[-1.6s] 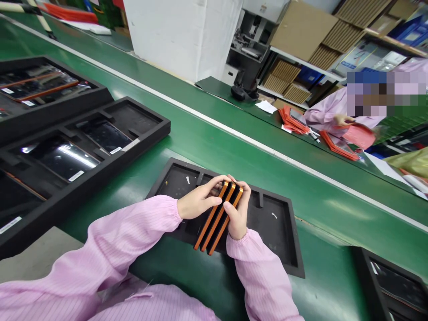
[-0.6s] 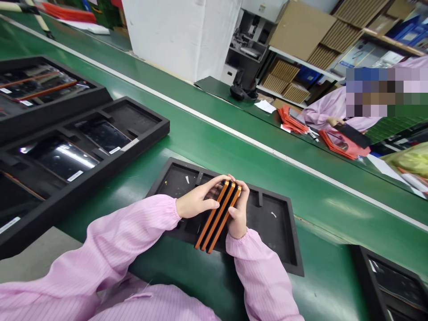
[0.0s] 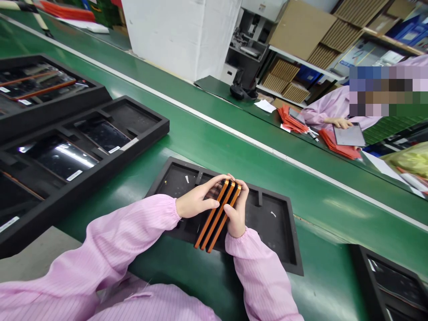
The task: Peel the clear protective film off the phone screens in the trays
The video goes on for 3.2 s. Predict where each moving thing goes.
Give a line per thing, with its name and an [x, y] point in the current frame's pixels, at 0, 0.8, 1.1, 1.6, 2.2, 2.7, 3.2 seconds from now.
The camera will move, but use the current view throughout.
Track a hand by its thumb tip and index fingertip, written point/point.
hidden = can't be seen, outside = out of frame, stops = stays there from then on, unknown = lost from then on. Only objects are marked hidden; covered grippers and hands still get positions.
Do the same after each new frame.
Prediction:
left hand: [219, 205]/[231, 178] [222, 207]/[233, 178] [221, 206]/[232, 179] [221, 205]/[232, 178] [218, 205]/[231, 179] [217, 182]/[228, 178] [218, 205]/[228, 179]

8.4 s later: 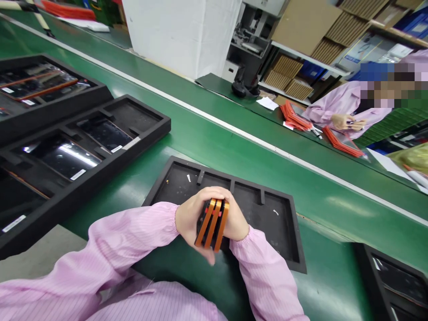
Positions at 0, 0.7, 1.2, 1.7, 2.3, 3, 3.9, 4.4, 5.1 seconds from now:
stack of orange-edged phones: [212, 224] [213, 204] [216, 205] [216, 207] [217, 207] [216, 207] [216, 210] [227, 207] [213, 209]
left hand: [204, 274]/[223, 195] [222, 215]/[226, 205] [226, 215]/[226, 197] [221, 190]/[220, 195] [221, 190]/[218, 195] [219, 192]/[219, 201] [221, 198]/[219, 197] [226, 243]/[229, 192] [186, 194]/[204, 209]
right hand: [203, 216]/[212, 189] [227, 195]/[222, 181] [226, 188]/[230, 171] [226, 190]/[230, 173] [234, 185]/[230, 174] [234, 185]/[229, 174] [225, 193]/[232, 174] [243, 196]/[241, 175] [217, 203]/[209, 202]

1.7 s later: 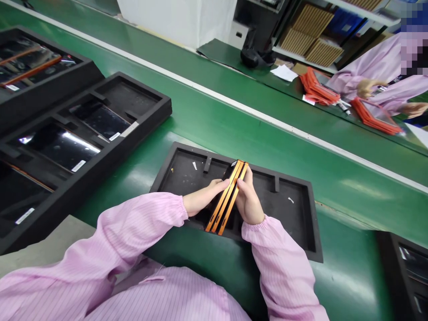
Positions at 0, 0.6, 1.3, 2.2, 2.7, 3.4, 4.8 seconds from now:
stack of orange-edged phones: [227, 197] [228, 197] [226, 197] [227, 201] [240, 200] [224, 200] [217, 198]
left hand: [232, 180]/[231, 184] [233, 179]/[228, 184] [231, 182]/[229, 191] [232, 189]/[230, 187] [240, 240]/[242, 183] [194, 185]/[213, 201] unknown
right hand: [237, 179]/[242, 160] [247, 174]/[242, 161] [247, 174]/[241, 161] [238, 184]/[244, 162] [261, 188]/[257, 162] [228, 194]/[218, 193] [277, 211]/[284, 195]

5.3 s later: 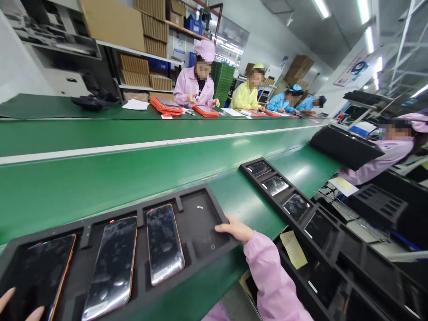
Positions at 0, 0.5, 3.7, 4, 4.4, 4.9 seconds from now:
stack of orange-edged phones: [112, 266] [194, 221] hidden hidden hidden hidden
black foam tray: [124, 259] [211, 231] hidden hidden hidden hidden
black foam tray with tape label: hidden hidden hidden [157, 259] [144, 261] [144, 246]
clear protective film: hidden hidden hidden [128, 268] [119, 258] [119, 258]
clear protective film: hidden hidden hidden [164, 249] [154, 228] [154, 228]
right hand: [215, 228]/[211, 223] [286, 261]/[288, 245] unknown

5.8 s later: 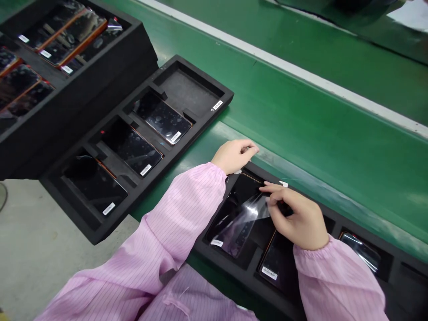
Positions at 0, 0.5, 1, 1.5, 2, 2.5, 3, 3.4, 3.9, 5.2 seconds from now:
clear protective film: [241, 223] [229, 218] [234, 224] [232, 225] [227, 201] [237, 218] stops
clear protective film: [284, 254] [284, 254] [284, 254] [284, 254] [284, 254] [284, 254] [284, 254] [284, 254] [284, 251] [298, 255]
right hand: [275, 200]/[275, 207] [238, 233]/[217, 228] [258, 207]/[249, 194] [255, 230]/[244, 201] [219, 249]/[209, 218] [307, 228]/[305, 216] [296, 220]/[298, 211] [296, 217]/[296, 209] [305, 220]/[300, 221] [329, 248]/[326, 244]

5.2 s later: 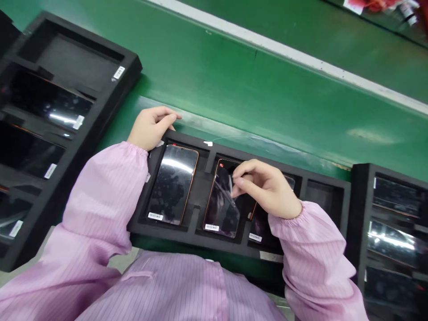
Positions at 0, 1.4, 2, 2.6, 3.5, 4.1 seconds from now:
clear protective film: [224, 198] [236, 207] [225, 200] stops
right hand: [235, 180]/[235, 179] [262, 180]/[255, 189] [284, 181]/[278, 177] [274, 181]/[272, 176] [270, 180]/[278, 179] [286, 187]/[286, 191]

